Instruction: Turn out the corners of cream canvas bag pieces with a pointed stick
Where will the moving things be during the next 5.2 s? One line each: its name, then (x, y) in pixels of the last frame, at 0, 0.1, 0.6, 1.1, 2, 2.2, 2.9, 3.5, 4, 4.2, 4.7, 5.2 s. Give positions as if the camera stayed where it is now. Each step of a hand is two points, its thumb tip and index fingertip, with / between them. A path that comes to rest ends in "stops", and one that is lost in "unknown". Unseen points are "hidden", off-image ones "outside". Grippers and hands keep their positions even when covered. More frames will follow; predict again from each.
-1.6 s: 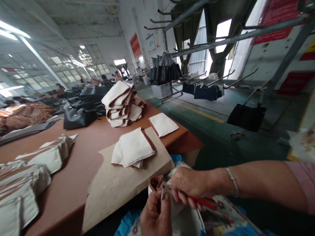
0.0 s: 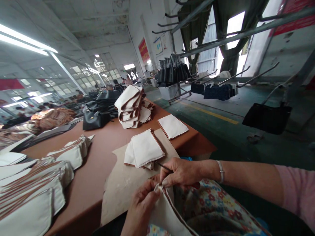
red-handled pointed tool: (178, 176) (177, 176) (171, 179) (173, 186) (177, 188) (178, 188) (176, 189) (177, 188) (174, 189) (174, 189) (171, 185) (177, 187)
cream canvas bag piece with brown trim: (168, 213) (168, 214) (160, 212) (161, 214) (167, 221) (169, 224) (175, 227) (177, 227) (174, 223) (172, 224) (171, 225) (167, 226)
left hand: (162, 188)/(160, 196) (163, 189)/(159, 195) (157, 189)/(155, 195) (156, 191)/(154, 203) (149, 200)/(150, 196) (152, 206)/(156, 206) (158, 199)/(155, 209) (155, 201)/(160, 209) (161, 197)/(161, 203) (161, 197)/(159, 211) (157, 198)/(161, 207) (151, 196)/(157, 197)
right hand: (165, 187)/(163, 185) (163, 186)/(162, 185) (157, 185)/(159, 186) (157, 188)/(159, 190) (161, 201)/(160, 195) (162, 200)/(161, 195) (162, 207)/(161, 200) (164, 209)/(165, 203) (163, 196)/(159, 195) (163, 198)/(160, 198) (161, 198)/(158, 197) (166, 198)/(161, 201)

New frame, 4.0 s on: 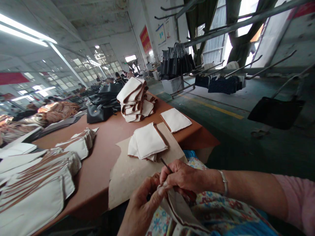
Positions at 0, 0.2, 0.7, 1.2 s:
cream canvas bag piece with brown trim: (177, 211) (174, 211) (174, 212) (170, 213)
left hand: (165, 187)/(164, 193) (165, 187)/(163, 200) (161, 187)/(164, 196) (154, 186)/(161, 187)

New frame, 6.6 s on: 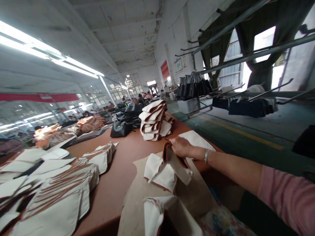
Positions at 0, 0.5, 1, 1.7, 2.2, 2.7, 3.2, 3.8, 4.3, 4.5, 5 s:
red-handled pointed tool: hidden (169, 179) (192, 218) (193, 223) (192, 216) (197, 219) (202, 227) (204, 216) (207, 216) (213, 227) outside
right hand: (173, 146)/(172, 146) (159, 190)/(151, 185) outside outside outside (188, 233)/(182, 231) (196, 235)/(188, 231) (189, 220)/(184, 221) (196, 228)/(189, 221) outside outside

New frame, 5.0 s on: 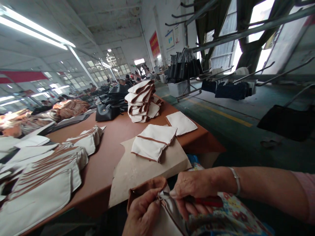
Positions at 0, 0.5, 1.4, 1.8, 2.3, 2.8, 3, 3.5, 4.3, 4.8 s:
red-handled pointed tool: (192, 199) (186, 167) (175, 179) (178, 178) (179, 178) (182, 176) (183, 180) stops
cream canvas bag piece with brown trim: (165, 212) (168, 214) (165, 212) (167, 213) (170, 214) (170, 215) (169, 212) (172, 214) (173, 215) (166, 215)
left hand: (164, 198)/(168, 198) (166, 195)/(166, 203) (162, 189)/(159, 201) (163, 193)/(161, 204) (164, 193)/(165, 201) (157, 198)/(159, 196) (157, 197)/(161, 197) (158, 196)/(162, 198) (157, 197)/(163, 197) (159, 197)/(158, 201)
right hand: (169, 196)/(190, 222) (171, 181)/(171, 178) (166, 184)/(165, 185) (166, 195)/(167, 190) (169, 192)/(165, 190) (169, 188)/(166, 188) (170, 192)/(166, 195) (171, 197)/(167, 199) (172, 195)/(168, 199) (171, 202)/(168, 197)

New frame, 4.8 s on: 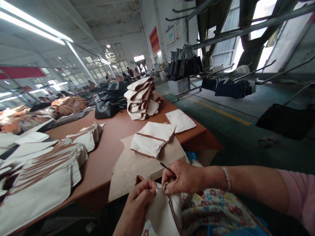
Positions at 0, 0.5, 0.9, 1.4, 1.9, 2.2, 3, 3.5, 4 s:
red-handled pointed tool: (179, 178) (179, 177) (183, 185) (185, 191) (181, 177) (182, 182) (185, 180) (184, 180) (177, 174)
cream canvas bag piece with brown trim: (163, 210) (166, 210) (166, 213) (166, 218) (170, 216) (170, 216) (170, 217) (169, 216) (168, 214)
left hand: (157, 192)/(156, 196) (169, 190)/(171, 193) (164, 194)/(161, 201) (167, 196)/(162, 206) (171, 200)/(169, 207) (169, 197)/(167, 208) (164, 202)/(156, 215) (167, 196)/(166, 209) (166, 191)/(167, 203)
right hand: (168, 197)/(165, 192) (167, 190)/(165, 188) (167, 197)/(168, 198) (173, 209)/(166, 196) (167, 193)/(178, 195) (172, 203)/(177, 201) (177, 195)/(177, 196) (174, 195)/(174, 196) (162, 183)/(166, 187)

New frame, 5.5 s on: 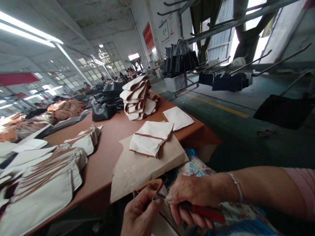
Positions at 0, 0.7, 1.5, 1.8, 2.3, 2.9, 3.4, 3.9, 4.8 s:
red-handled pointed tool: (191, 207) (193, 207) (195, 205) (193, 207) (196, 197) (196, 187) (173, 174) (170, 173) (168, 171)
cream canvas bag piece with brown trim: (162, 215) (164, 216) (165, 216) (166, 217) (164, 219) (162, 212) (161, 209) (159, 199) (161, 195)
left hand: (162, 197)/(161, 206) (160, 199)/(161, 203) (163, 198)/(162, 207) (164, 200)/(164, 208) (166, 205)/(166, 211) (163, 197)/(165, 207) (163, 189)/(164, 201) (157, 178)/(158, 194) (155, 183)/(158, 187)
right hand: (170, 199)/(180, 224) (171, 201)/(184, 225) (171, 195)/(184, 218) (173, 199)/(182, 221) (176, 194)/(185, 214) (195, 195)/(194, 198) (162, 196)/(160, 187) (163, 180)/(162, 180) (158, 184)/(158, 181)

